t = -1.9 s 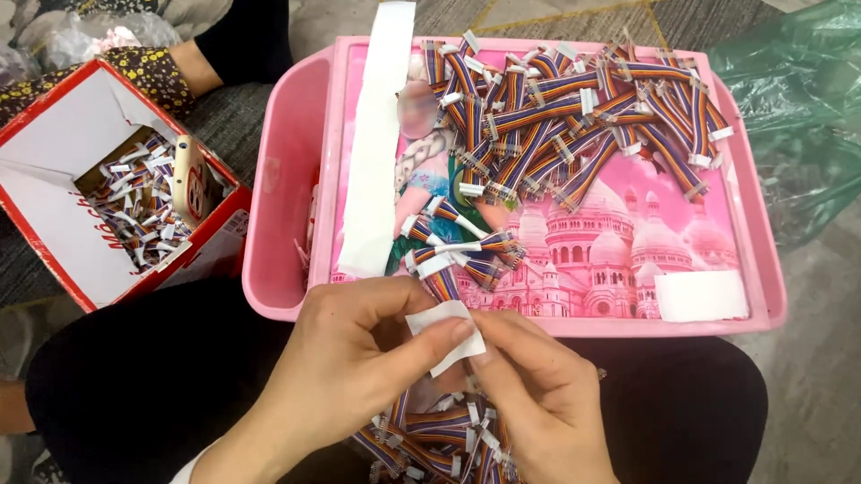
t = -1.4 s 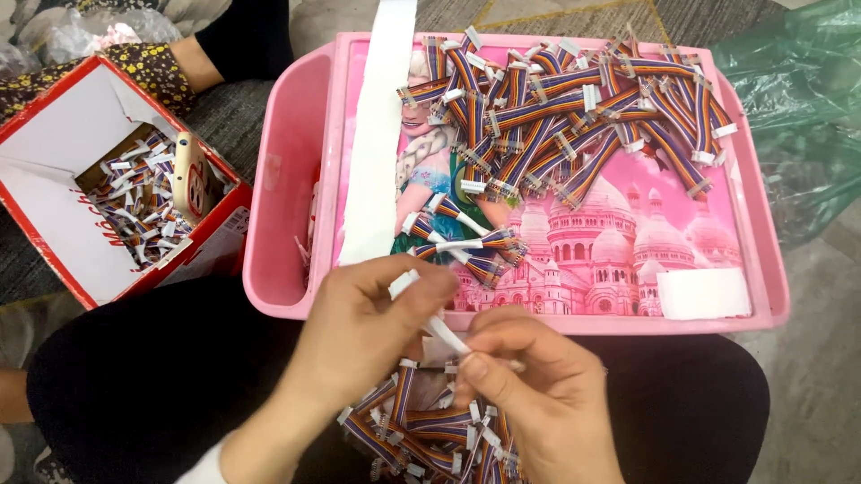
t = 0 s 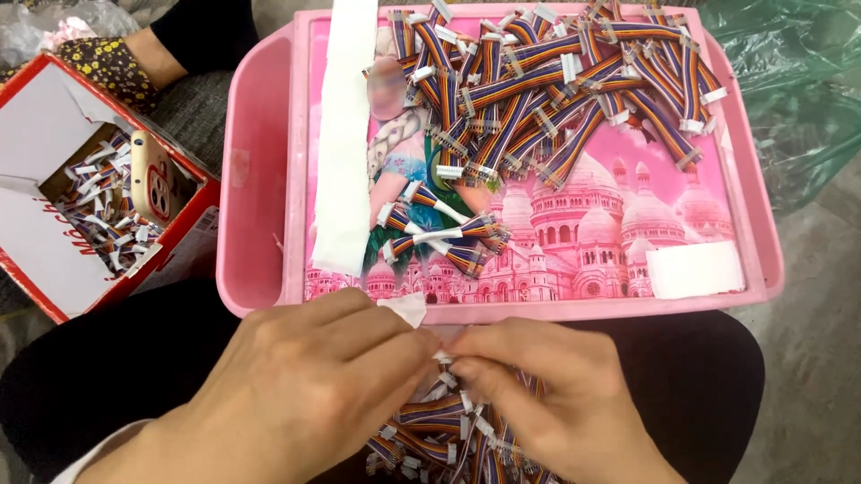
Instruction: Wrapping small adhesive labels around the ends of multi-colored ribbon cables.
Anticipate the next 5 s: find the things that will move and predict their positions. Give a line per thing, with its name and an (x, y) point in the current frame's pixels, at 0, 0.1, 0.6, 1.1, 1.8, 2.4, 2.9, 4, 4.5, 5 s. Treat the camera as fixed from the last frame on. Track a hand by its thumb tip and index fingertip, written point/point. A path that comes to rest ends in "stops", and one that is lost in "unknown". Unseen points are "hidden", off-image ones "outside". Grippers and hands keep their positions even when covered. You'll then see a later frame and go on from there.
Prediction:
multi-colored ribbon cable: (445, 360) (440, 356) (449, 352) (440, 240) (441, 255) (439, 244) (438, 235) stops
multi-colored ribbon cable: (643, 31) (643, 31) (643, 31) (638, 32) (619, 67) (538, 267) (433, 384) (524, 247) (524, 225) (522, 230)
small white adhesive label: (443, 358) (436, 356) (450, 352) (438, 238) (440, 255) hidden hidden (436, 233) stops
left hand: (420, 362)/(425, 347) (415, 367)/(415, 353) (431, 359)/(436, 325) (426, 305)/(449, 248) (408, 297)/(417, 262) (466, 319)/(465, 214) (411, 343)/(455, 274) (288, 254)/(293, 239) (321, 223)/(314, 218) (334, 244)/(314, 236)
right hand: (468, 378)/(455, 357) (453, 371)/(449, 347) (471, 370)/(455, 348) (591, 105)/(589, 97) (620, 119)/(607, 94) (541, 274)/(546, 245) (469, 367)/(451, 378) (544, 277)/(526, 262) (531, 258)/(522, 240) (528, 262)/(516, 244)

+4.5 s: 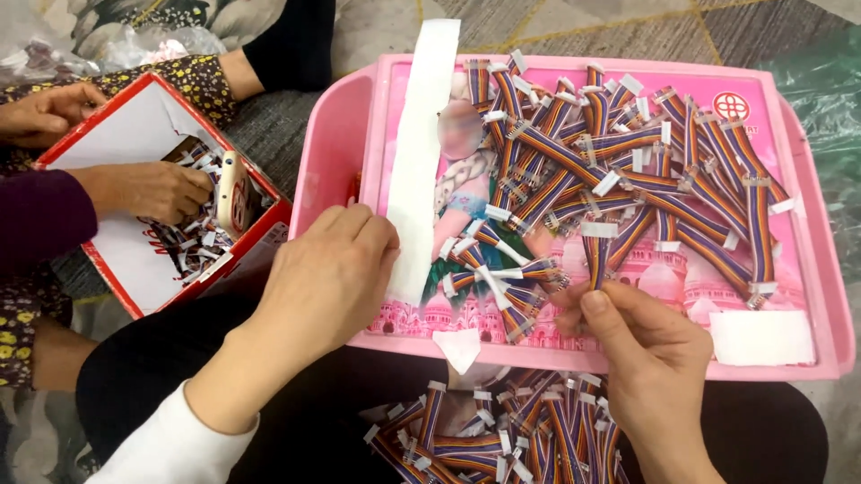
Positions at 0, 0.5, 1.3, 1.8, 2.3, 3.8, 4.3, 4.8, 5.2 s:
multi-colored ribbon cable: (597, 276) (595, 280) (528, 363) (500, 360) (497, 347) (541, 453) (531, 443) (533, 409) (525, 413)
small white adhesive label: hidden (405, 286) (461, 393) (480, 381) (473, 354) (511, 443) (507, 438) (505, 401) (497, 413)
left hand: (388, 252)/(382, 246) (398, 273)/(380, 263) (451, 413)/(465, 402) (501, 396)/(485, 410) (506, 378)/(483, 391) (506, 477)/(497, 456) (483, 447)/(485, 438) (482, 424)/(492, 403) (471, 426)/(481, 400)
right hand: (592, 304)/(582, 284) (588, 308)/(575, 288) (535, 384)/(503, 391) (506, 399)/(487, 358) (510, 392)/(507, 361) (535, 468)/(514, 439) (532, 467)/(522, 445) (512, 442)/(513, 413) (509, 427)/(502, 405)

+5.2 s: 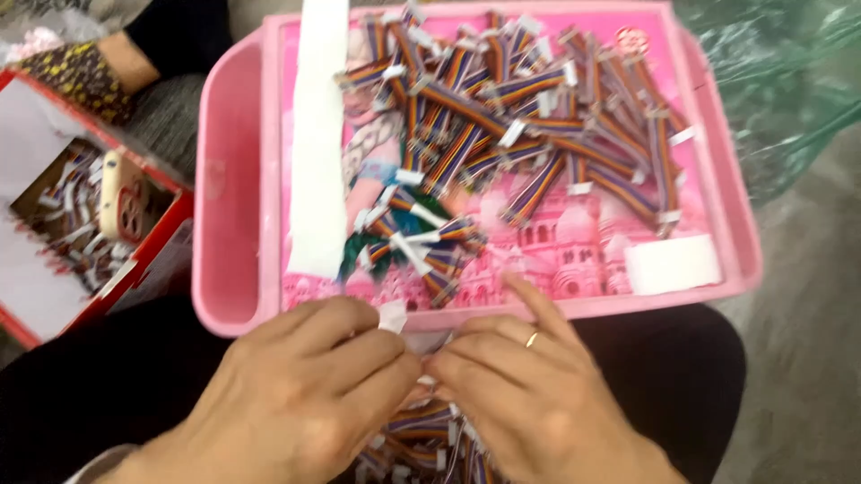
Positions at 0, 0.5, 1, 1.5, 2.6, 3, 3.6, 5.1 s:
multi-colored ribbon cable: (428, 376) (439, 240) (448, 242) hidden hidden hidden hidden hidden
multi-colored ribbon cable: hidden hidden hidden (493, 276) (421, 401) (500, 245) (491, 243) (425, 306)
small white adhesive label: (426, 379) (437, 241) (443, 245) hidden hidden hidden hidden hidden
small white adhesive label: hidden hidden hidden hidden hidden (326, 250) (340, 246) (418, 341)
left hand: (399, 396)/(407, 369) (395, 277)/(430, 213) (437, 296)/(466, 242) (452, 275)/(467, 219) (409, 428)/(394, 427) (297, 237)/(295, 228) (324, 237)/(318, 230) (430, 342)/(411, 367)
right hand: (442, 392)/(432, 371) (632, 181)/(624, 166) (558, 131)/(558, 131) (528, 336)/(533, 310) (430, 437)/(416, 451) (507, 272)/(495, 253) (499, 272)/(486, 253) (451, 356)/(432, 316)

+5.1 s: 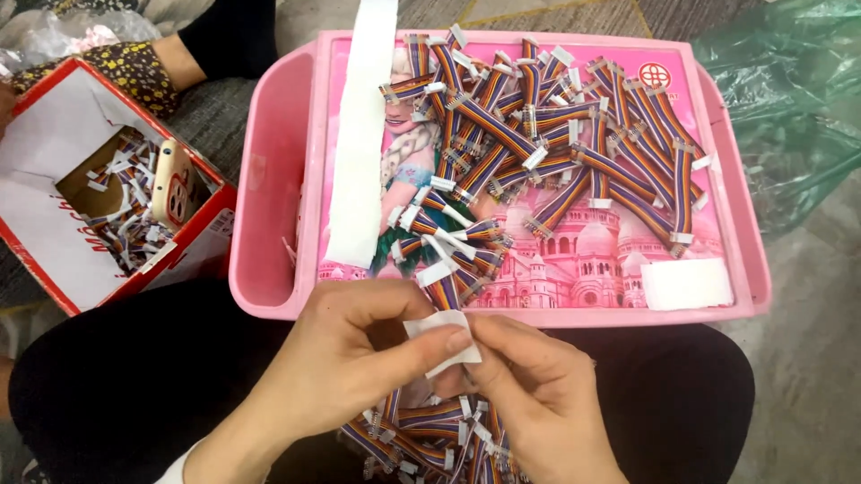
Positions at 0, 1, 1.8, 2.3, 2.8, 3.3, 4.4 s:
multi-colored ribbon cable: (449, 309) (453, 355) (459, 364) (455, 363) (477, 351) (470, 259) hidden
multi-colored ribbon cable: (681, 195) (681, 195) (681, 195) (681, 195) (681, 195) (682, 194) (448, 378)
small white adhesive label: (444, 340) (455, 335) (459, 365) (459, 361) (476, 354) (470, 259) hidden
left hand: (456, 341)/(435, 364) (442, 378)/(465, 347) (454, 382)/(447, 370) (432, 383)/(437, 373) (464, 368)/(469, 338) (447, 267)/(471, 223) (447, 388)/(454, 380)
right hand: (470, 360)/(453, 320) (474, 385)/(474, 370) (481, 393)/(477, 369) (476, 376)/(473, 356) (489, 367)/(484, 347) (684, 230)/(688, 230) (456, 388)/(428, 410)

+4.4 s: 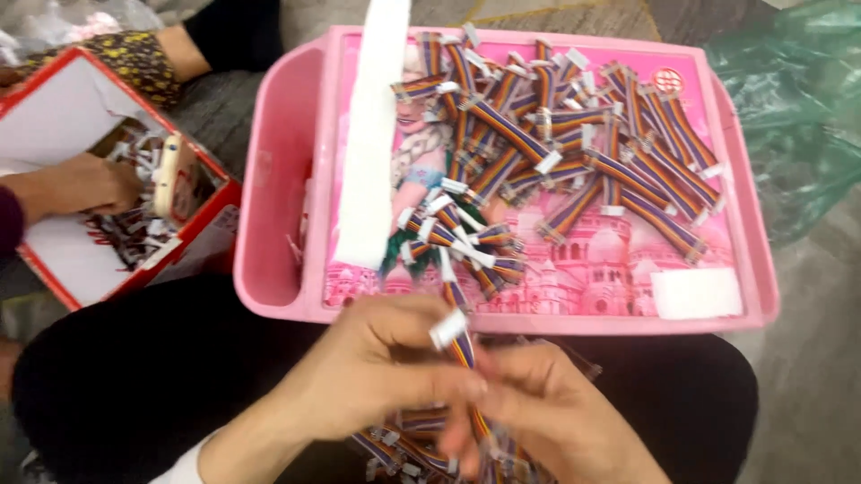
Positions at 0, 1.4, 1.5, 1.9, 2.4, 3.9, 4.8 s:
multi-colored ribbon cable: (472, 383) (530, 265) (529, 264) (528, 263) (531, 263) (447, 310) (458, 360)
small white adhesive label: hidden (372, 250) (372, 250) (377, 252) (379, 256) (438, 335) (455, 347)
left hand: (469, 393)/(477, 385) (344, 227)/(341, 214) (353, 226)/(347, 216) (362, 251)/(353, 251) (370, 291)/(370, 282) (450, 337)/(428, 356) (428, 385)/(455, 366)
right hand: (475, 393)/(446, 414) (540, 289)/(532, 270) (540, 290)/(532, 268) (536, 290)/(531, 269) (538, 287)/(532, 265) (478, 358)/(459, 324) (479, 389)/(497, 383)

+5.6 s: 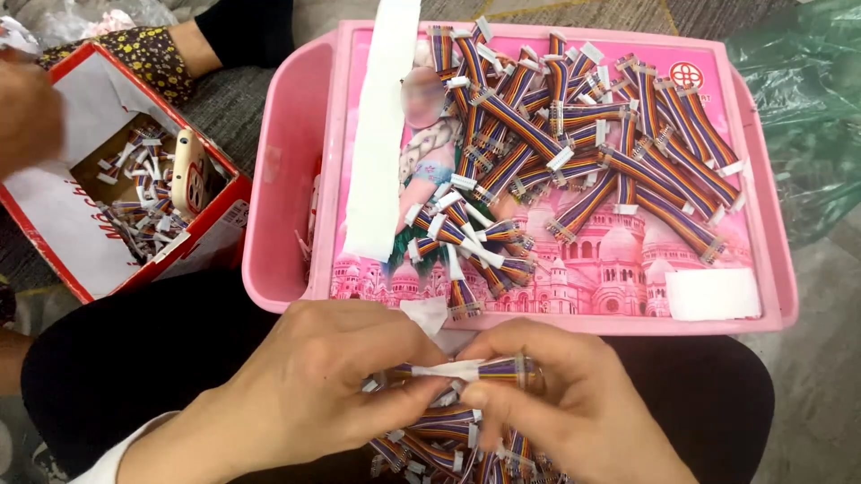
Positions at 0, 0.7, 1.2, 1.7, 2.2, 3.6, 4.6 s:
multi-colored ribbon cable: (455, 370) (441, 367) (471, 370) (473, 261) (480, 229) (479, 217) (479, 217)
multi-colored ribbon cable: (698, 175) (698, 175) (698, 175) (698, 175) (685, 167) (490, 337) (529, 254)
small white adhesive label: (451, 370) (438, 369) (471, 370) (473, 261) (480, 229) (479, 217) (479, 217)
left hand: (433, 389)/(424, 375) (432, 388)/(423, 374) (462, 374)/(465, 330) (445, 269)/(484, 225) (469, 280)/(498, 241) (351, 294)/(363, 278) (342, 222)/(338, 214)
right hand: (475, 399)/(463, 366) (468, 382)/(453, 366) (498, 363)/(483, 352) (666, 271)/(651, 232) (705, 202)/(715, 202) (508, 350)/(490, 347) (533, 286)/(532, 265)

